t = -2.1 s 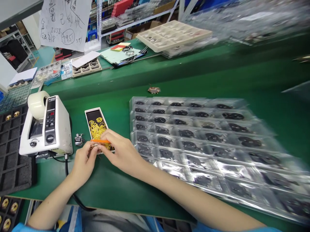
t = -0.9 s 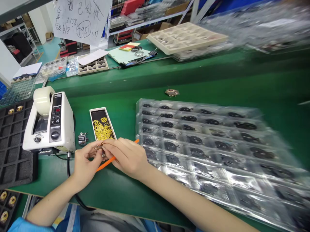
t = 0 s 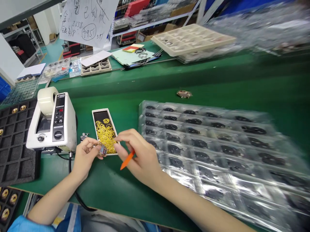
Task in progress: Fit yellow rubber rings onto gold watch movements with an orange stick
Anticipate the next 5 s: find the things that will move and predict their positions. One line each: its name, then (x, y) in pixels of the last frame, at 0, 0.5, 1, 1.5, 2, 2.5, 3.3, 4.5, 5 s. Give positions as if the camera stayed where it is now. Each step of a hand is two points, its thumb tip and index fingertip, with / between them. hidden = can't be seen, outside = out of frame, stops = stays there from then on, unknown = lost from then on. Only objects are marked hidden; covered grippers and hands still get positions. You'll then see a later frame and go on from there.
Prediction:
orange stick: (129, 158) (119, 158) (117, 149) (121, 153) (130, 144) (116, 148) (115, 151) (118, 104) (136, 94)
gold watch case: (101, 150) (102, 152) (100, 150) (97, 164) (97, 160) hidden hidden (110, 111) (120, 98)
piece of clear tape: hidden hidden hidden hidden (46, 156) (102, 171) (103, 166) hidden hidden
left hand: (105, 145)/(100, 146) (110, 154)/(100, 154) (107, 147)/(102, 153) (98, 153)/(104, 143) (44, 154)/(46, 159) (95, 161)/(92, 171) (97, 156)/(94, 166) outside/(0, 135) unknown
right hand: (114, 143)/(113, 143) (106, 151)/(118, 164) (105, 145)/(115, 159) (105, 149)/(110, 156) (107, 146)/(112, 151) (109, 159)/(112, 161) (108, 160)/(113, 162) (112, 109)/(119, 112) (128, 99)/(132, 104)

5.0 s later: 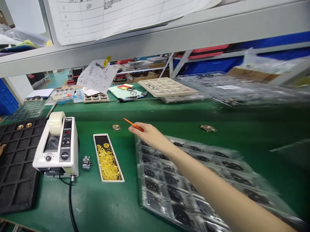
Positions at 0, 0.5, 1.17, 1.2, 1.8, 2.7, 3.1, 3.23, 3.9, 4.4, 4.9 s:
orange stick: (134, 125) (147, 153) (136, 176) (135, 177) (148, 199) (157, 190) (160, 210) (127, 192) (123, 182) (133, 172) (140, 167)
gold watch case: hidden hidden (102, 163) (103, 163) (104, 164) (106, 172) (106, 173) (109, 171) (112, 174) (97, 161) (97, 161)
right hand: (127, 128)/(132, 133) (142, 144)/(134, 155) (121, 173)/(115, 174) (121, 173)/(114, 175) (125, 184)/(118, 180) (141, 178)/(128, 173) (139, 187)/(124, 184) (122, 178)/(115, 177) (119, 179)/(118, 183) (129, 170)/(130, 177) unknown

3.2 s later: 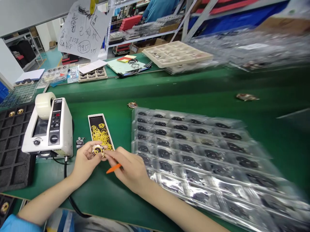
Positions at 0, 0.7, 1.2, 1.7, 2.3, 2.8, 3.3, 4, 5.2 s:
orange stick: (116, 168) (113, 159) (124, 149) (131, 144) (141, 137) (115, 140) (109, 142) (105, 143) (105, 144)
gold watch case: (98, 151) (101, 153) (88, 142) (88, 142) (95, 145) (98, 149) (97, 148) (93, 149) (94, 146)
dark round watch cover: hidden hidden hidden hidden (125, 139) (99, 149) (98, 148) hidden hidden
left hand: (106, 154)/(102, 145) (104, 161)/(107, 145) (95, 146)/(89, 135) (93, 143)/(89, 135) (97, 148)/(96, 134) (100, 153)/(103, 136) (100, 152)/(102, 139) (96, 146)/(94, 145) (98, 149)/(95, 137)
right hand: (111, 155)/(105, 156) (109, 156)/(108, 160) (120, 147)/(122, 154) unknown

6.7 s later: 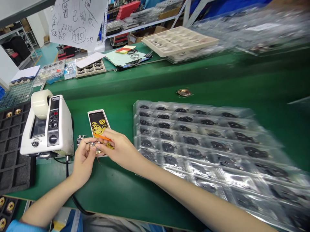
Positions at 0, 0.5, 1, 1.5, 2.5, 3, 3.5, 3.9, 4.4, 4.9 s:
orange stick: (103, 138) (129, 189) (119, 178) (115, 154) (113, 155) (110, 154) (112, 156) (111, 151) (113, 148) (125, 135)
gold watch case: (93, 146) (102, 174) (98, 159) (95, 151) (96, 151) (93, 149) (93, 154) (93, 151) (95, 146) (101, 136)
left hand: (99, 145)/(96, 141) (93, 173)/(98, 177) (97, 161)/(104, 161) (99, 148)/(94, 147) (98, 151)/(101, 142) (100, 147)/(95, 146) (100, 152)/(92, 155) (100, 150)/(94, 155) (90, 146)/(98, 143) (55, 162)/(63, 158)
right hand: (97, 143)/(101, 147) (113, 179)/(110, 180) (104, 172)/(98, 170) (103, 147)/(97, 146) (102, 150)/(97, 149) (100, 147)/(100, 148) (101, 152)/(104, 161) (99, 150)/(107, 159) (94, 142)/(106, 156) (100, 141)/(107, 147)

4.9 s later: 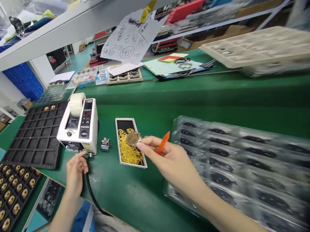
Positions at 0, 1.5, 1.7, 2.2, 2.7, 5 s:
orange stick: (163, 144) (140, 149) (139, 150) (139, 150) (139, 152) (289, 202)
gold watch case: (133, 139) (131, 156) (132, 157) (132, 159) (131, 161) (182, 98)
left hand: (82, 151)/(88, 151) (119, 157)/(116, 168) (120, 159)/(118, 169) (120, 156)/(117, 166) (117, 156)/(122, 153) unknown
right hand: (132, 143)/(137, 151) (132, 154)/(134, 161) (131, 156)/(131, 163) (131, 157)/(133, 163) (132, 159)/(133, 166) (266, 175)/(235, 181)

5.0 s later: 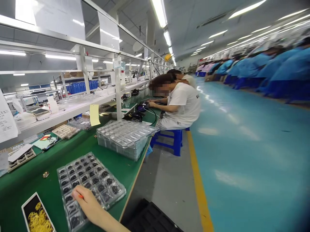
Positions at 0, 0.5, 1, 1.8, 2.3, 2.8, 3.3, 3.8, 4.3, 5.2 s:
orange stick: (81, 196) (74, 197) (66, 198) (39, 206) (46, 197) (37, 221) (50, 190) (37, 214) (40, 201) (93, 161)
gold watch case: hidden hidden hidden (14, 212) (20, 210) (21, 212) (19, 219) (20, 215) (28, 210) outside
right hand: (73, 191)/(74, 200) (60, 225)/(57, 227) (55, 202)/(52, 207) (29, 212)/(24, 220) (34, 201)/(28, 205) (28, 215)/(16, 221) (43, 189)/(32, 199) (29, 206)/(24, 211) (31, 203)/(31, 209) (92, 166)/(93, 167)

